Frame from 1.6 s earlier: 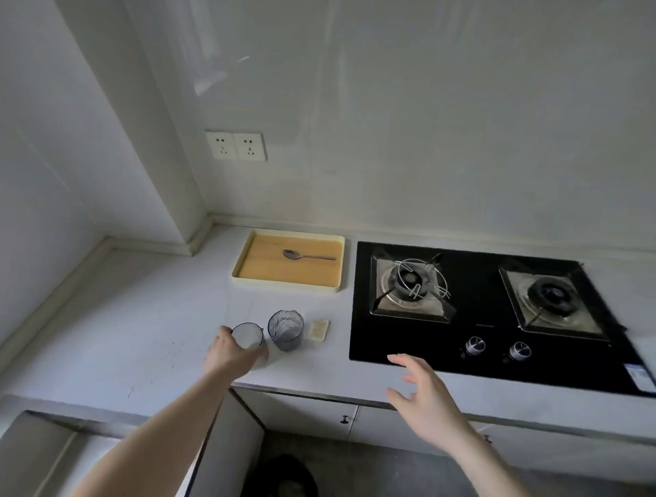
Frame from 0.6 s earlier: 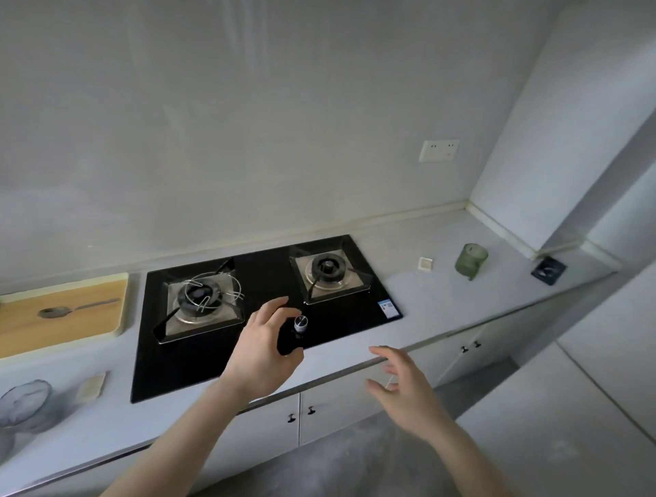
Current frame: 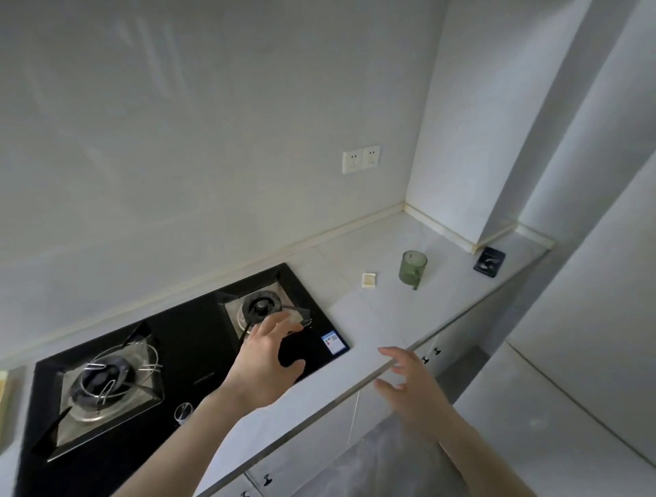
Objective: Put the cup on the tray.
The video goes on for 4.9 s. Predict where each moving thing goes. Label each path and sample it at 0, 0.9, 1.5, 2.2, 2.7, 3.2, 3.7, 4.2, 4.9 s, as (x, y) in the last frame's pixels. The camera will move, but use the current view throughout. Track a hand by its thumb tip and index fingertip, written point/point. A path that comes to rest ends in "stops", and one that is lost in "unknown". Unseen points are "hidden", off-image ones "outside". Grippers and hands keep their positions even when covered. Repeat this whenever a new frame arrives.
green glass mug: (412, 268) (412, 268) (407, 265) (305, 338) (156, 448) outside outside outside outside
left hand: (301, 359)/(302, 323) (326, 299)/(320, 277) (323, 327)/(308, 309) (248, 421)/(224, 399) outside outside outside outside outside
right hand: (376, 378)/(378, 349) (418, 280)/(430, 272) (406, 271)/(403, 274) (302, 305)/(306, 321) (154, 420)/(161, 425) outside outside outside outside

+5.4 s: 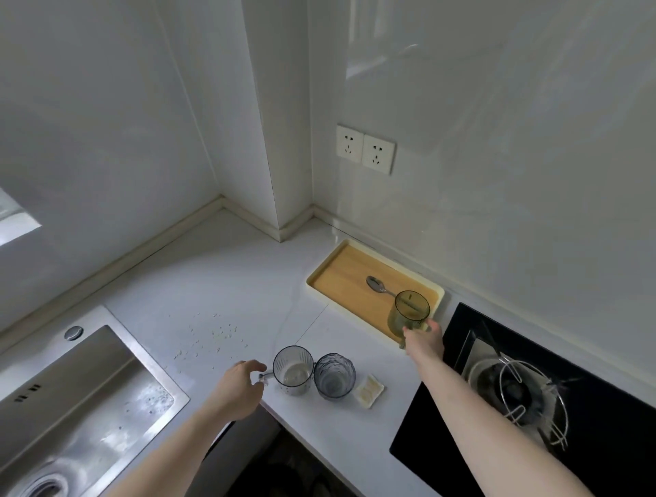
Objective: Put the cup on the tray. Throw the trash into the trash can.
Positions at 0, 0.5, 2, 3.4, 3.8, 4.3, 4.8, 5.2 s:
gray ribbed glass mug: (293, 369) (293, 370) (336, 267) (338, 278) stops
gray textured glass tumbler: (334, 376) (334, 376) (364, 299) (374, 299) stops
tea bag: (369, 390) (369, 390) (369, 390) (369, 390) (369, 390) (364, 392) (347, 394) (333, 420)
left hand: (257, 379)/(264, 365) (268, 371)/(273, 370) (327, 275)/(329, 278) (297, 314)/(306, 304) (262, 402)/(275, 389) (246, 423)/(256, 408) (222, 457)/(230, 438) outside
right hand: (407, 329)/(427, 321) (404, 334)/(426, 322) (357, 316)/(364, 279) (355, 330)/(351, 308) (366, 387)/(369, 362) (369, 391)/(369, 371) (351, 398)/(356, 405) (336, 427)/(338, 432)

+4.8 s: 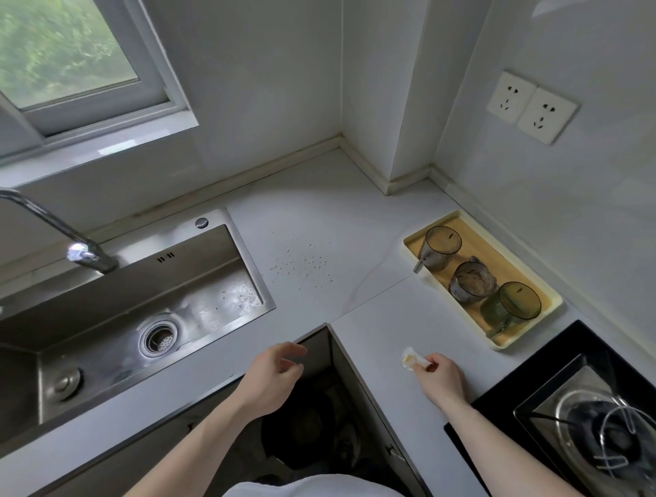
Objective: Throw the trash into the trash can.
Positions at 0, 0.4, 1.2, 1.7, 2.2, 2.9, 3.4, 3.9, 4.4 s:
tea bag: (414, 360) (394, 379) (266, 451) hidden hidden hidden hidden hidden hidden
tea bag: hidden hidden outside outside outside outside outside outside (160, 461)
tea bag: hidden hidden outside outside outside outside outside outside (240, 475)
left hand: (298, 362)/(307, 350) (255, 399)/(265, 384) outside/(143, 490) outside outside outside outside outside (148, 454)/(142, 474)
right hand: (417, 365)/(422, 373) (398, 384)/(398, 389) (276, 445)/(284, 436) (155, 466)/(157, 446) outside outside outside outside (226, 472)/(223, 486)

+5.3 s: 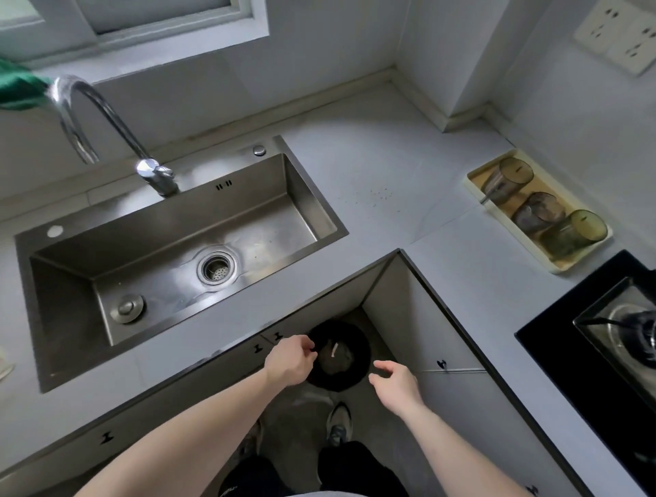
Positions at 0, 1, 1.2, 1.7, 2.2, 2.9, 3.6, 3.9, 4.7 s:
tea bag: (4, 367) outside outside (136, 326) (302, 347) hidden hidden hidden hidden
left hand: (315, 351)/(313, 345) outside outside (89, 381)/(114, 343) (272, 373)/(298, 358) (357, 348)/(378, 329) (542, 431)/(592, 432) outside outside
right hand: (371, 376)/(373, 363) (109, 370)/(104, 355) (123, 368)/(119, 354) (222, 379)/(223, 362) (348, 393)/(350, 375) (444, 374)/(443, 356) outside outside outside

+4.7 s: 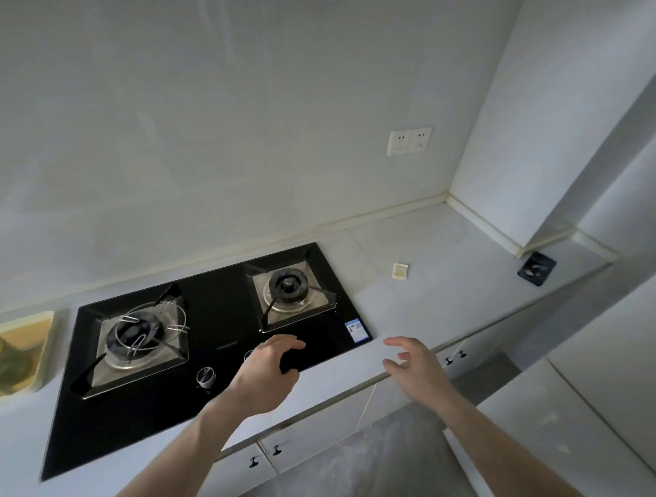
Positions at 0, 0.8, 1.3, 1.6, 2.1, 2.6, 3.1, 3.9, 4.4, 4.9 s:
tea bag: (400, 271) (400, 271) (401, 266) (404, 272) (380, 283) (185, 488) outside outside hidden hidden
left hand: (292, 366)/(305, 340) (304, 336)/(301, 316) (321, 346)/(312, 326) (315, 361)/(306, 341) (293, 414)/(286, 389) outside outside unknown
right hand: (384, 358)/(384, 340) (407, 290)/(400, 274) (401, 284)/(396, 277) (408, 289)/(400, 277) (393, 307)/(385, 287) outside/(194, 494) outside outside unknown

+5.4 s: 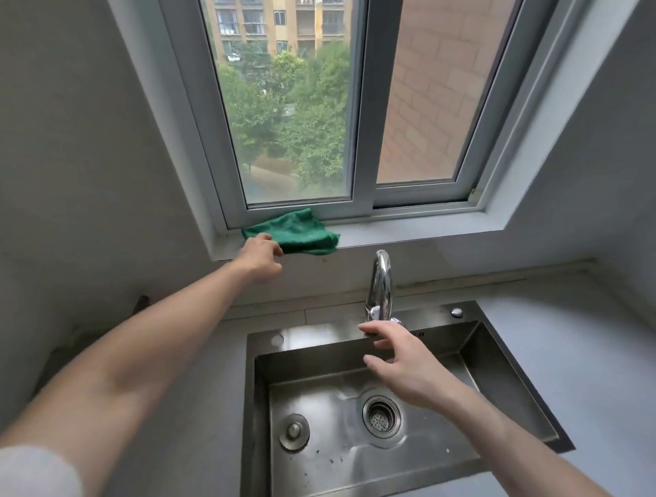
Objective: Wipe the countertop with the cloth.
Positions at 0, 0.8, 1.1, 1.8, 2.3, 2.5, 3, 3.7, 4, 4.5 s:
green cloth: (293, 233) (307, 244) (343, 323) outside outside outside outside outside outside outside
left hand: (276, 266)/(282, 257) (268, 236)/(280, 234) (299, 298)/(308, 295) outside/(528, 454) outside outside outside outside outside outside
right hand: (367, 356)/(359, 326) (381, 340)/(373, 310) (366, 356)/(375, 304) outside outside outside outside outside outside outside

